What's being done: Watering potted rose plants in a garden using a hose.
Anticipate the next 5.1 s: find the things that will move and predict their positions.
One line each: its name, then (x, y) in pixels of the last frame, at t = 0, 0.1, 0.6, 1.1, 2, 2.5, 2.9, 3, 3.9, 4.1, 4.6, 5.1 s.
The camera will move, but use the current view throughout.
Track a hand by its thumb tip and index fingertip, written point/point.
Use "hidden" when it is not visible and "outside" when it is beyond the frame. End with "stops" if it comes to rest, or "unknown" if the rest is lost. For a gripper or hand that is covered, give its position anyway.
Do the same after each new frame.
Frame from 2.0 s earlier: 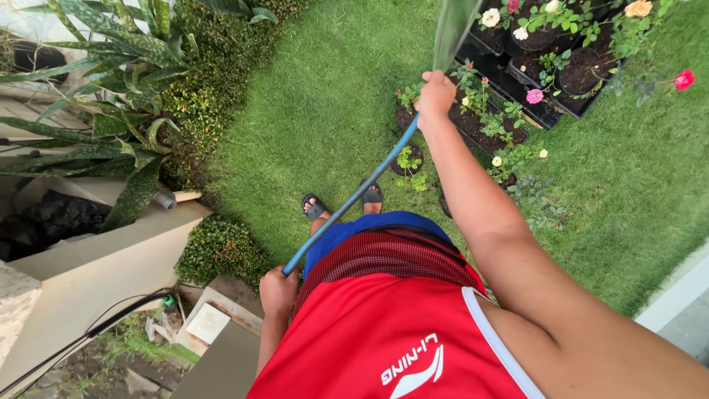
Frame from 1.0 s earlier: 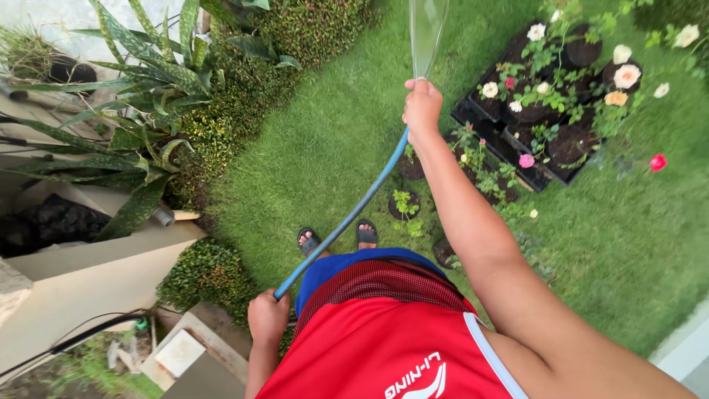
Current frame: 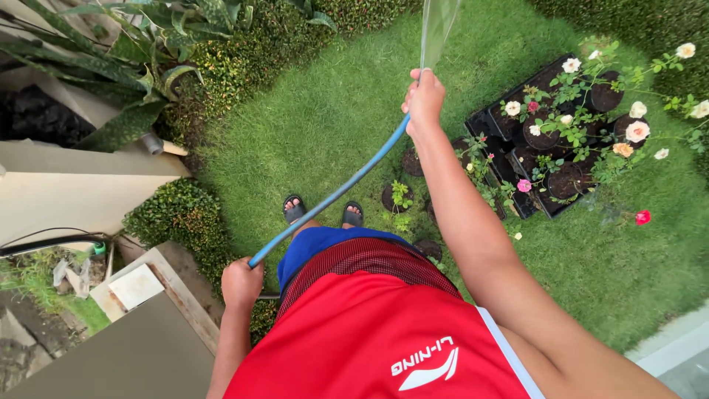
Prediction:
blue garden hose: (338, 193) (337, 197) (346, 192) (352, 181) (350, 197) (352, 203) (351, 210) (349, 212) (344, 218) (339, 224) stops
left hand: (259, 261)/(254, 269) (259, 261)/(254, 269) (266, 257)/(263, 265) (272, 244)/(270, 250) (269, 256)/(263, 264) (267, 253)/(262, 258) (270, 255)/(264, 264) (270, 257)/(263, 266) (262, 264)/(253, 273) (262, 261)/(253, 267) (260, 270)/(251, 282) (256, 270)/(248, 283)
right hand: (424, 71)/(413, 75) (426, 72)/(414, 76) (442, 62)/(428, 66) (458, 48)/(446, 50) (448, 95)/(437, 96) (460, 120)/(448, 120) (463, 133)/(452, 132) (459, 134)/(448, 134) (446, 146)/(438, 144) (448, 155)/(441, 156) (425, 138)/(416, 139) (425, 150)/(420, 150)

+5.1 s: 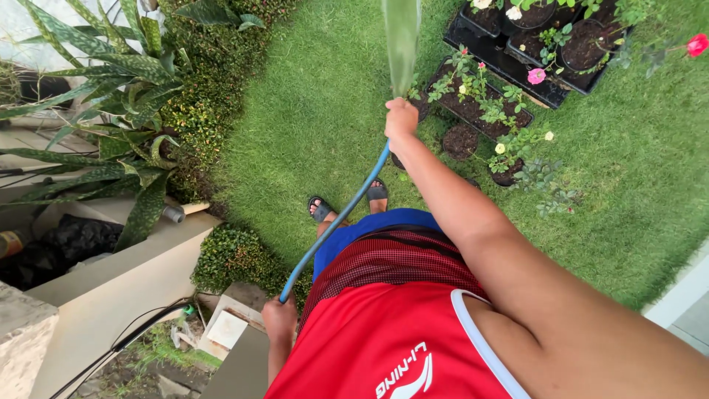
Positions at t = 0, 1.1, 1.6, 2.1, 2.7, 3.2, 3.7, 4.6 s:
blue garden hose: (338, 221) (336, 227) (339, 225) (345, 219) (351, 212) (355, 203) (359, 190) (358, 207)
left hand: (290, 290)/(289, 304) (290, 297)/(290, 308) (289, 291)/(287, 304) (289, 281)/(287, 293) (290, 277)/(289, 283) (293, 270)/(292, 278) (296, 262)/(294, 270) (289, 270)/(287, 282)
right hand: (393, 102)/(388, 104) (370, 105)/(364, 110) (401, 115)/(400, 120) (421, 113)/(416, 118) (431, 102)/(422, 108) (439, 86)/(430, 91) (447, 68)/(436, 71) (451, 114)/(439, 119)

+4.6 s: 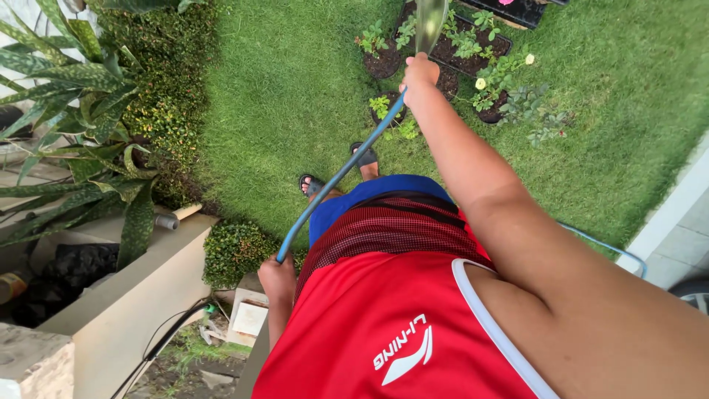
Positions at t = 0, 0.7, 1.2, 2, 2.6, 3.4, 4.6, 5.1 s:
blue garden hose: (341, 174) (361, 172) (370, 179) (346, 187) (342, 189) (316, 168) (262, 178) (274, 187)
left hand: (286, 251)/(287, 264) (293, 239)/(291, 248) (301, 237)/(297, 247) (294, 263)/(293, 272) (296, 267)/(296, 275) (293, 262)/(297, 270) (279, 273)/(280, 287) (288, 282)/(286, 286)
right hand: (419, 52)/(408, 61) (475, 80)/(458, 83) (488, 92)/(475, 94) (409, 58)/(400, 69) (384, 53)/(377, 65) outside outside (211, 9)/(212, 23)

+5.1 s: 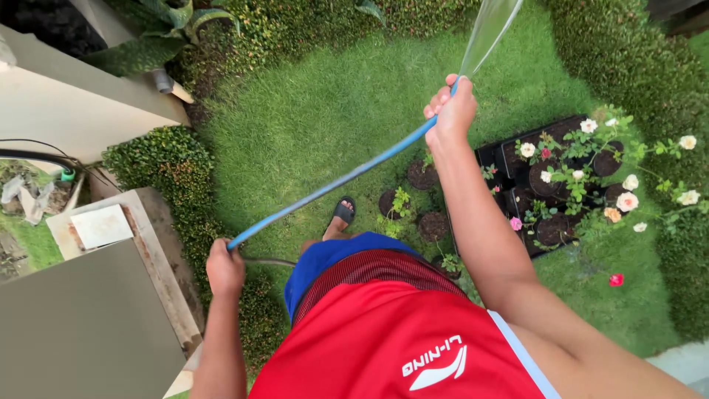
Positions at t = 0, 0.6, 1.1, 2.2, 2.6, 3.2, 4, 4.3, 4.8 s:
blue garden hose: (341, 181) (321, 218) (342, 230) (376, 223) (372, 229) (363, 229) (355, 227) stops
left hand: (237, 245)/(230, 246) (223, 302)/(218, 308) (230, 319)/(233, 336) (262, 307)/(255, 325) (261, 312)/(258, 334) (259, 316)/(256, 341) (257, 318)/(254, 339) (256, 315)/(253, 334) (257, 308)/(256, 330)
right hand: (462, 77)/(451, 81) (449, 100)/(436, 102) (507, 111)/(492, 112) (542, 112)/(530, 113) (536, 128)/(524, 129) (514, 136)/(503, 135) (496, 130)/(486, 131) (491, 131)/(481, 132) (489, 144)/(479, 144)

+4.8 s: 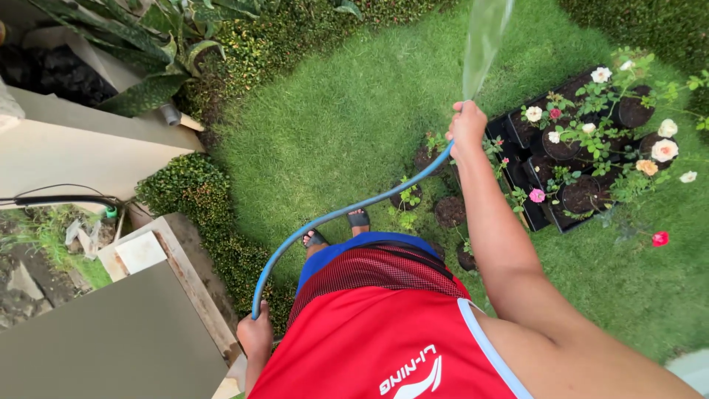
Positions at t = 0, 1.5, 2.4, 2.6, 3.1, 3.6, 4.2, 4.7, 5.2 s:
blue garden hose: (338, 213) (334, 214) (339, 214) (345, 212) (353, 210) (348, 214) (355, 211) (364, 211) (355, 214)
left hand: (264, 302)/(266, 324) (265, 306)/(269, 326) (265, 299)/(268, 323) (268, 297)/(268, 320) (271, 291)/(269, 315) (267, 294)/(267, 318) (267, 291)/(265, 317) (272, 289)/(267, 315) (267, 293)/(267, 317)
right hand: (466, 104)/(457, 107) (454, 97)/(445, 102) (470, 118)/(460, 120) (481, 117)/(471, 120) (498, 127)/(486, 128) (476, 129)/(465, 132) (496, 143)/(485, 143) (509, 154)/(501, 156) (493, 154)/(482, 155)

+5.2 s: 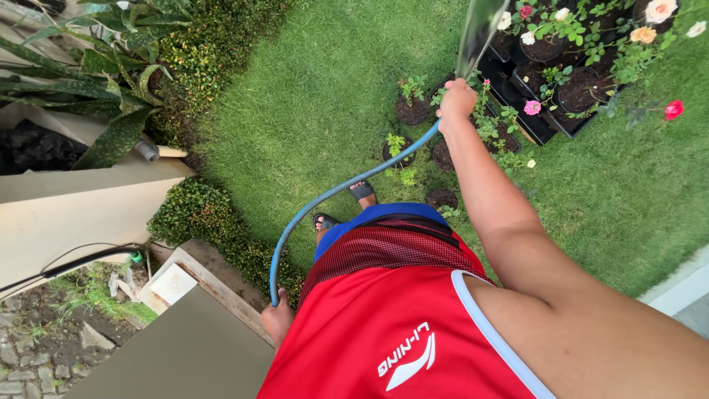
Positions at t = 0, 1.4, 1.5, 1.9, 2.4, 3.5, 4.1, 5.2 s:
blue garden hose: (338, 188) (333, 198) (332, 199) (322, 209) (325, 205) (314, 209) (313, 215) (314, 217)
left hand: (282, 289)/(289, 310) (270, 286)/(279, 312) (271, 288)/(279, 315) (270, 297)/(278, 322) (268, 293)/(273, 319) (269, 298)/(281, 322) (270, 305)/(281, 330) (277, 307)/(288, 327)
right hand: (459, 80)/(449, 85) (443, 117)/(434, 121) (437, 116)/(429, 120) (412, 112)/(404, 118) (429, 125)/(423, 131) (405, 116)/(402, 123) (398, 120)/(391, 129) (392, 105)/(385, 113)

